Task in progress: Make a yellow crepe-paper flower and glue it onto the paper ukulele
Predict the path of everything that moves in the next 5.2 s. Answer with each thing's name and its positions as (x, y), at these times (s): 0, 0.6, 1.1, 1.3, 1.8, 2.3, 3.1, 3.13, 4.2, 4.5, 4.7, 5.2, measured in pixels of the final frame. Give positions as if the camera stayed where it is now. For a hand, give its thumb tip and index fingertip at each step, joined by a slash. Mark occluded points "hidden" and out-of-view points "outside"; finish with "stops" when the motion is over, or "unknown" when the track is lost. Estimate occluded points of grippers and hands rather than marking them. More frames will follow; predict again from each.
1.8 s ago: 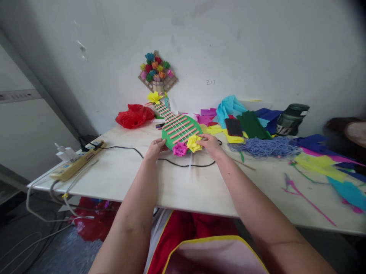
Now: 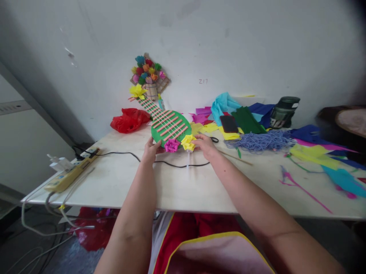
green paper ukulele: (167, 124) (153, 119) (156, 120) (158, 121) stops
yellow crepe-paper flower: (188, 142) (180, 149) (177, 154) (177, 153) (175, 159) (175, 159) (175, 159) (175, 159) (170, 161) (172, 157) stops
white hot glue gun: (189, 155) (189, 155) (189, 155) (189, 155) (189, 155) (189, 155) (189, 155) (189, 155) (189, 155) (189, 155) (189, 155) (193, 147)
left hand: (164, 141)/(160, 136) (156, 137)/(152, 133) (157, 137)/(153, 135) stops
right hand: (192, 142)/(194, 138) (184, 148)/(182, 142) (182, 150)/(178, 145) (182, 149)/(178, 142) (182, 150)/(179, 150) (201, 143)/(201, 140) (197, 131)/(190, 133) (195, 133)/(189, 135) (180, 155)/(176, 148) (184, 145)/(182, 145) (199, 146)/(197, 140) (197, 150)/(198, 146)

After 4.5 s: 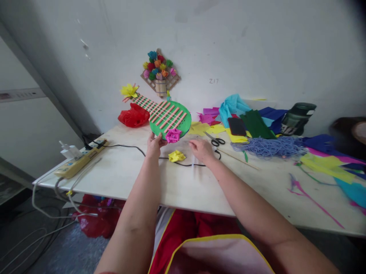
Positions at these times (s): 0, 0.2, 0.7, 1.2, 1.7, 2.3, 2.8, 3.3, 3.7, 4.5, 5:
white hot glue gun: (198, 145) (198, 145) (201, 146) (219, 128) (212, 132) (209, 135) stops
right hand: (191, 144)/(188, 143) (205, 146)/(204, 139) (203, 150)/(204, 146) (210, 135)/(212, 137) (204, 139)/(208, 143) (201, 141)/(205, 144) (200, 142)/(206, 144) (200, 143)/(205, 145) stops

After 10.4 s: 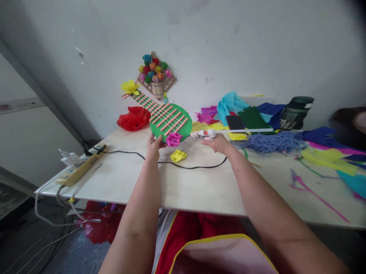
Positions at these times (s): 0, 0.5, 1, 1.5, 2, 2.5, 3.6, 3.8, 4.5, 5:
green paper ukulele: (166, 119) (163, 117) (162, 117) (160, 117) (158, 117) (160, 117) (164, 118) (166, 119) stops
yellow crepe-paper flower: (178, 155) (178, 155) (178, 155) (178, 155) (178, 155) (180, 158) (193, 133) (194, 131) (188, 135) (187, 135)
white hot glue gun: (205, 135) (206, 137) (202, 144) (199, 149) stops
right hand: (201, 142)/(202, 142) (202, 143)/(206, 139) (206, 148)/(206, 144) (195, 143)/(194, 137) (181, 153)/(174, 148) (183, 155)/(174, 154) (196, 134)/(193, 127) (196, 133)/(194, 128) (190, 137)/(190, 131) (190, 137)/(191, 131)

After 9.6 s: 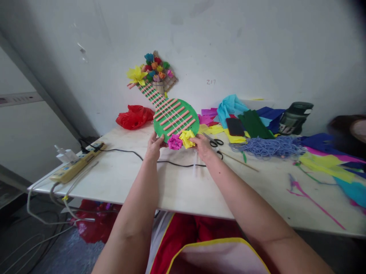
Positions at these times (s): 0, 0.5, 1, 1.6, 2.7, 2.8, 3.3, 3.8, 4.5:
right hand: (190, 139)/(190, 137) (191, 139)/(191, 137) (191, 139)/(192, 136) (191, 140)/(192, 135) (190, 140)/(192, 132) (191, 140)/(193, 130) (191, 140)/(197, 128) (191, 140)/(199, 128) (191, 142)/(196, 129)

